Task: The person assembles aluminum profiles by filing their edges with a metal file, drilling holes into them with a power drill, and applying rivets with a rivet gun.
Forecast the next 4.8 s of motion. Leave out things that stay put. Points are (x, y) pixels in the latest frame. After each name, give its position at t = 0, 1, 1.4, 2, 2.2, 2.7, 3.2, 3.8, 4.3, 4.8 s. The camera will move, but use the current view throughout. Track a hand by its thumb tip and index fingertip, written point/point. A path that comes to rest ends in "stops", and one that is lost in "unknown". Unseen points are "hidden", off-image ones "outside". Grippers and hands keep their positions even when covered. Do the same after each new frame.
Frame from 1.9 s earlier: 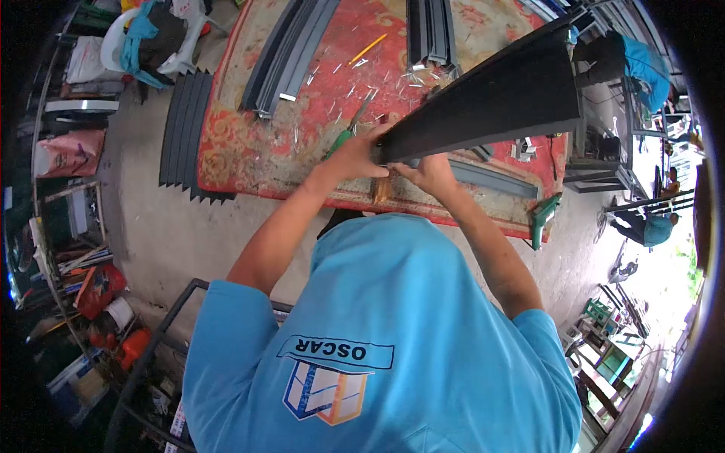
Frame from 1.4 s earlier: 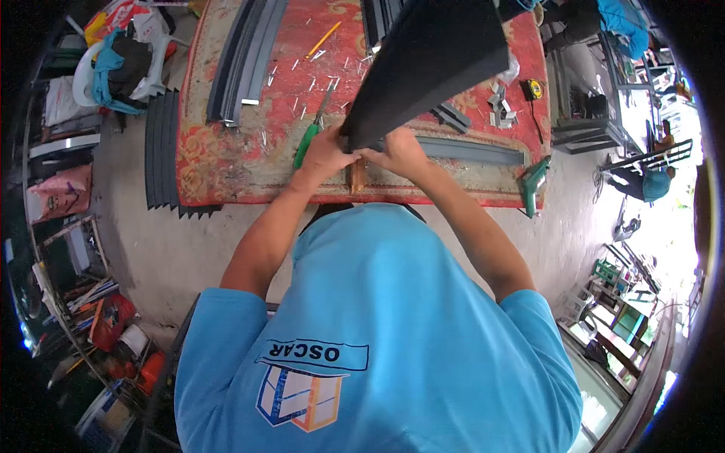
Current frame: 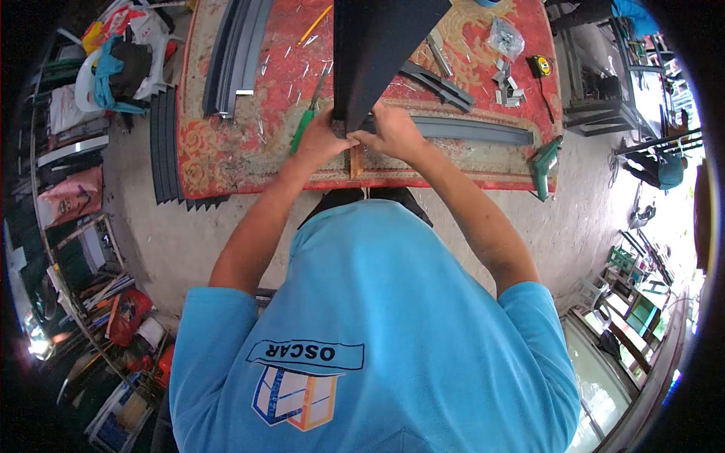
dark gray aluminum profile frame: (372, 51) (344, 42) (264, 101) (232, 165) (239, 162) (243, 156) (237, 176) (244, 182) (247, 179) (255, 185)
green power drill: (546, 163) (546, 163) (548, 155) (554, 154) (563, 180) (490, 139) (461, 130) (435, 121) (430, 115) (429, 114)
right hand: (354, 136)/(363, 102) (410, 152)/(422, 121) (527, 171)/(552, 160) (542, 167)/(561, 159) (563, 190)/(560, 185) (503, 159)/(487, 143) (472, 156)/(455, 136) (442, 140)/(428, 128) (440, 126)/(428, 127) (442, 134)/(424, 123)

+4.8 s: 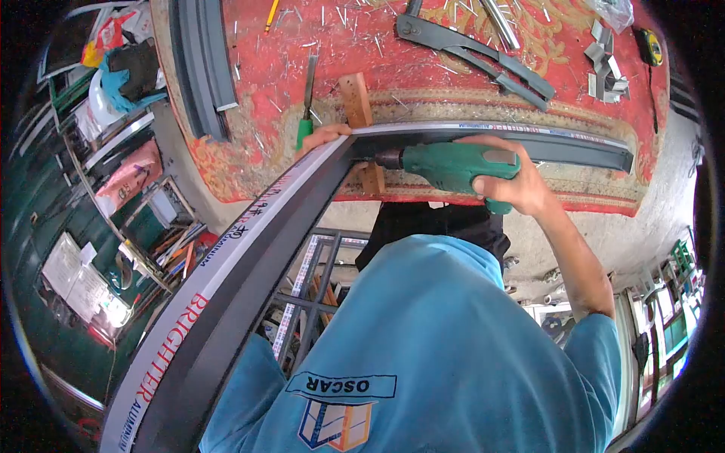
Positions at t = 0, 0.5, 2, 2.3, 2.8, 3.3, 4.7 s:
dark gray aluminum profile frame: (238, 272) (248, 280) (254, 275) (244, 283) (216, 275) (211, 200) (262, 156)
green power drill: (455, 165) (454, 163) (446, 162) (450, 167) (452, 175) (596, 265) (625, 201)
left hand: (362, 167)/(333, 135) (347, 158)/(334, 133) (348, 165)/(335, 134) (346, 165)/(334, 133) (364, 166)/(341, 137) (364, 165)/(352, 142) (364, 165)/(347, 141)
right hand: (477, 190)/(461, 147) (479, 189)/(460, 146) (469, 187)/(452, 144) (474, 181)/(457, 148) (470, 180)/(460, 151) (598, 281)/(602, 229) (475, 73)/(483, 42)

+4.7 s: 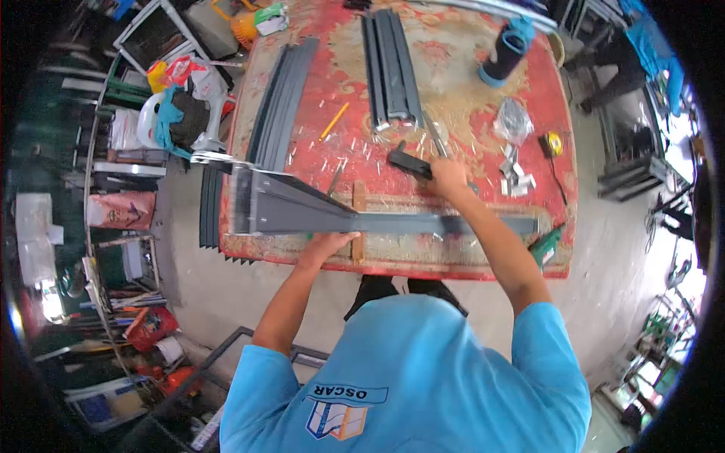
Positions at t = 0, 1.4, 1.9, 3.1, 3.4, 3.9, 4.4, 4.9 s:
dark gray aluminum profile frame: (297, 210) (350, 200) (302, 252) (311, 244) (314, 239) (312, 234) (315, 225) (309, 213)
black hand rivet gun: (425, 170) (417, 174) (411, 184) stops
right hand: (428, 185)/(434, 167) (413, 190)/(415, 185) (375, 135)/(379, 138) (383, 147)/(385, 145) (381, 150)/(385, 148) (382, 148)/(383, 147) (410, 172)/(407, 166) (418, 186)/(412, 173)

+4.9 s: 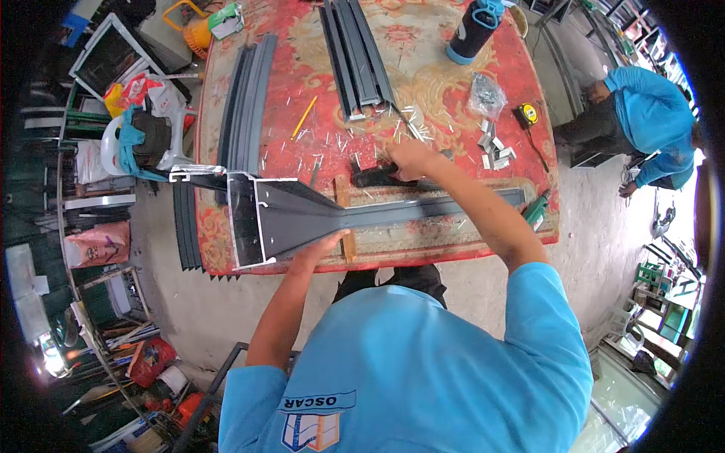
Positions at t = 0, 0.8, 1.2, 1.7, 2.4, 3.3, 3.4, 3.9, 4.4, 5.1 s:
dark gray aluminum profile frame: (292, 217) (312, 193) (305, 208) (282, 237) (243, 269) (228, 283) (231, 281) (235, 286) stops
black hand rivet gun: (394, 174) (408, 158) (410, 160) (408, 155) (424, 195) (383, 245) stops
right hand: (402, 172)/(394, 160) (421, 159)/(415, 155) (422, 161)/(416, 157) (413, 159)/(409, 136) (432, 216)/(421, 187) (374, 249)/(374, 256) (374, 249)/(374, 256) (363, 258)/(368, 258) (383, 261)/(381, 262) (367, 254)/(376, 257)

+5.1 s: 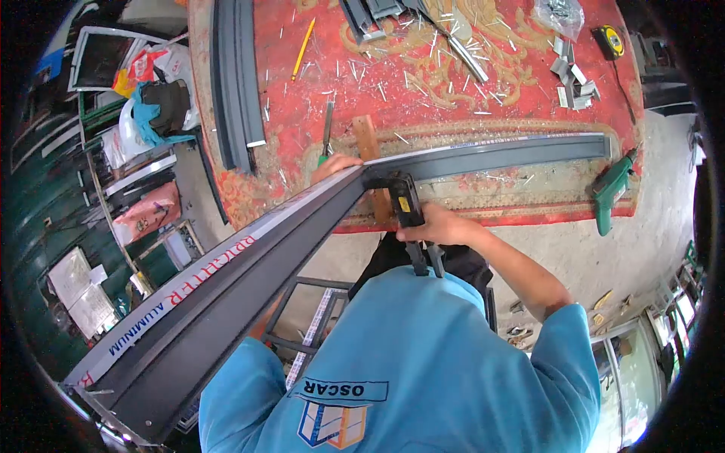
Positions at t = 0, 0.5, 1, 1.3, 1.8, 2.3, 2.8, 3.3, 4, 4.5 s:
dark gray aluminum profile frame: (244, 277) (245, 282) (247, 289) (240, 273) (265, 169) (367, 78) (419, 59) (327, 116) (268, 205) (253, 198)
black hand rivet gun: (412, 217) (413, 217) (406, 218) (439, 209) (455, 135) (427, 173) (427, 173) (427, 173) (457, 117) (474, 102)
left hand: (365, 194)/(360, 163) (362, 190)/(358, 162) (364, 195)/(359, 165) (370, 192)/(360, 165) (366, 194)/(359, 171) (364, 198)/(352, 164) (357, 172)/(356, 160) (352, 197)/(346, 169) (369, 207)/(352, 172) (368, 202)/(354, 175)
right hand: (399, 226)/(413, 224) (413, 234)/(416, 239) (391, 221)/(398, 227) (428, 221)/(442, 214) (458, 131)/(459, 98) (429, 191)/(418, 152) (433, 185)/(419, 146) (435, 187)/(423, 149) (459, 124)/(449, 101) (481, 98)/(487, 84)

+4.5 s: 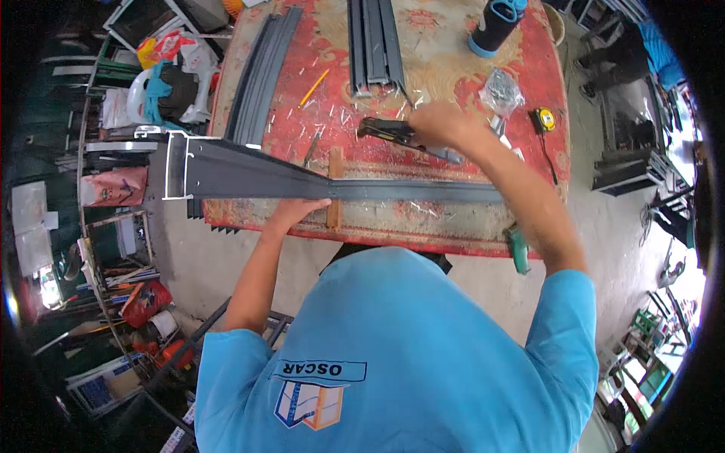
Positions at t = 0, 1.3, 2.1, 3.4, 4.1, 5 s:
dark gray aluminum profile frame: (249, 174) (234, 197) (226, 227) (227, 224) (228, 233) (234, 237)
green power drill: (518, 247) (540, 240) (391, 189) (388, 187) stops
black hand rivet gun: (408, 136) (402, 154) stops
right hand: (416, 140)/(423, 134) (530, 239)/(542, 246) (396, 189)/(400, 186) (396, 189)/(399, 179) (394, 188)/(393, 171) (397, 191)/(392, 173)

